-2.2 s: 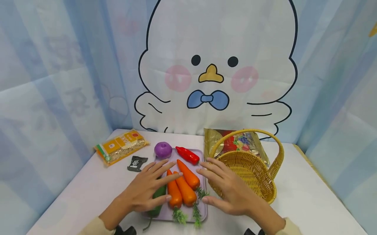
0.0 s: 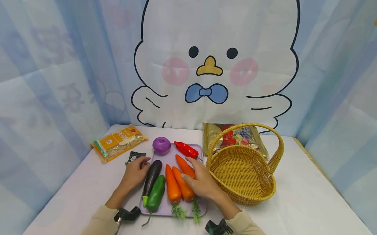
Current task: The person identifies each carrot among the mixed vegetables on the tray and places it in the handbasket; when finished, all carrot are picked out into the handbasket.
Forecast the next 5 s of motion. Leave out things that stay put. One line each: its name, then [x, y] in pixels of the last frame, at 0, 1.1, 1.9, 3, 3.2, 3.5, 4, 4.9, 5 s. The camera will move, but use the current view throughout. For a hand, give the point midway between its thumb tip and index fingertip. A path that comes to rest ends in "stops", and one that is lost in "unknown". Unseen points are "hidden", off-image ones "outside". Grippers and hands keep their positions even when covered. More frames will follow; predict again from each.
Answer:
orange carrot with green leaves: [187, 169] [185, 169] [184, 168] [188, 165] [191, 165] [199, 163] [215, 160] [235, 162] [235, 162]
right hand: [185, 164] [191, 171] [190, 169] [196, 166] [201, 165] [209, 162] [225, 158] [242, 160] [243, 161]

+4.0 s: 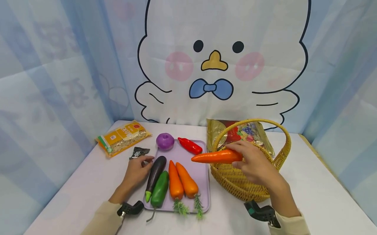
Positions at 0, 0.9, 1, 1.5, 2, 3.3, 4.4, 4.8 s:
orange carrot with green leaves: [220, 157] [240, 159] [241, 159] [238, 163] [235, 164] [232, 158] [232, 162] [232, 162]
right hand: [230, 155] [248, 157] [248, 158] [246, 162] [243, 159] [239, 157] [233, 154] [224, 164]

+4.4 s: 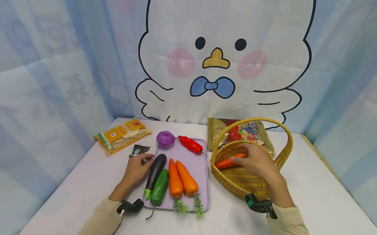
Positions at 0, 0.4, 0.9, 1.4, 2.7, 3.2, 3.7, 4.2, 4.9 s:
orange carrot with green leaves: [187, 179] [187, 179] [187, 179] [187, 179] [186, 178] [185, 177] [186, 176] [188, 174] [189, 170]
right hand: [234, 153] [224, 164] [215, 166] [197, 173] [189, 185] [191, 185] [189, 185] [193, 184] [198, 175]

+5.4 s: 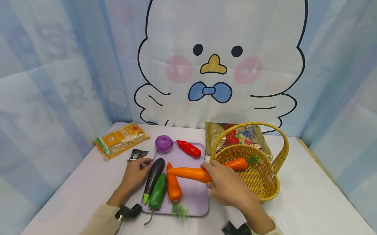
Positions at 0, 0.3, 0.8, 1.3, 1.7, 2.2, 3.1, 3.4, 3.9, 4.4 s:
orange carrot with green leaves: [194, 174] [199, 172] [203, 171] [217, 167] [228, 166] [238, 166] [240, 166] [237, 168] [235, 168] [234, 171]
right hand: [204, 176] [209, 174] [215, 173] [228, 168] [235, 167] [244, 167] [248, 167] [246, 170] stops

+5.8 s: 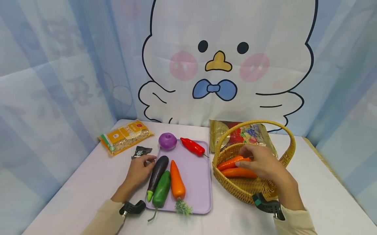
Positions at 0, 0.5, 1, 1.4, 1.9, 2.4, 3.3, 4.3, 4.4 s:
orange carrot with green leaves: [177, 181] [177, 181] [177, 181] [177, 181] [177, 181] [176, 181] [178, 180] [182, 173] [183, 173]
right hand: [237, 159] [224, 163] [208, 169] [195, 176] [181, 179] [179, 186] [185, 191] [190, 180] [190, 179]

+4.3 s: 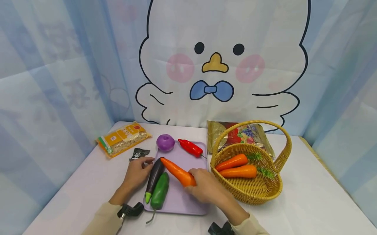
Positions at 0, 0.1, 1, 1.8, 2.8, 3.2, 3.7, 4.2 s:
orange carrot with green leaves: [180, 174] [181, 174] [199, 165] [222, 163] [241, 165] [241, 170] [242, 175] [242, 180]
right hand: [188, 181] [189, 180] [208, 168] [230, 165] [249, 168] [252, 171] [253, 175] [251, 178]

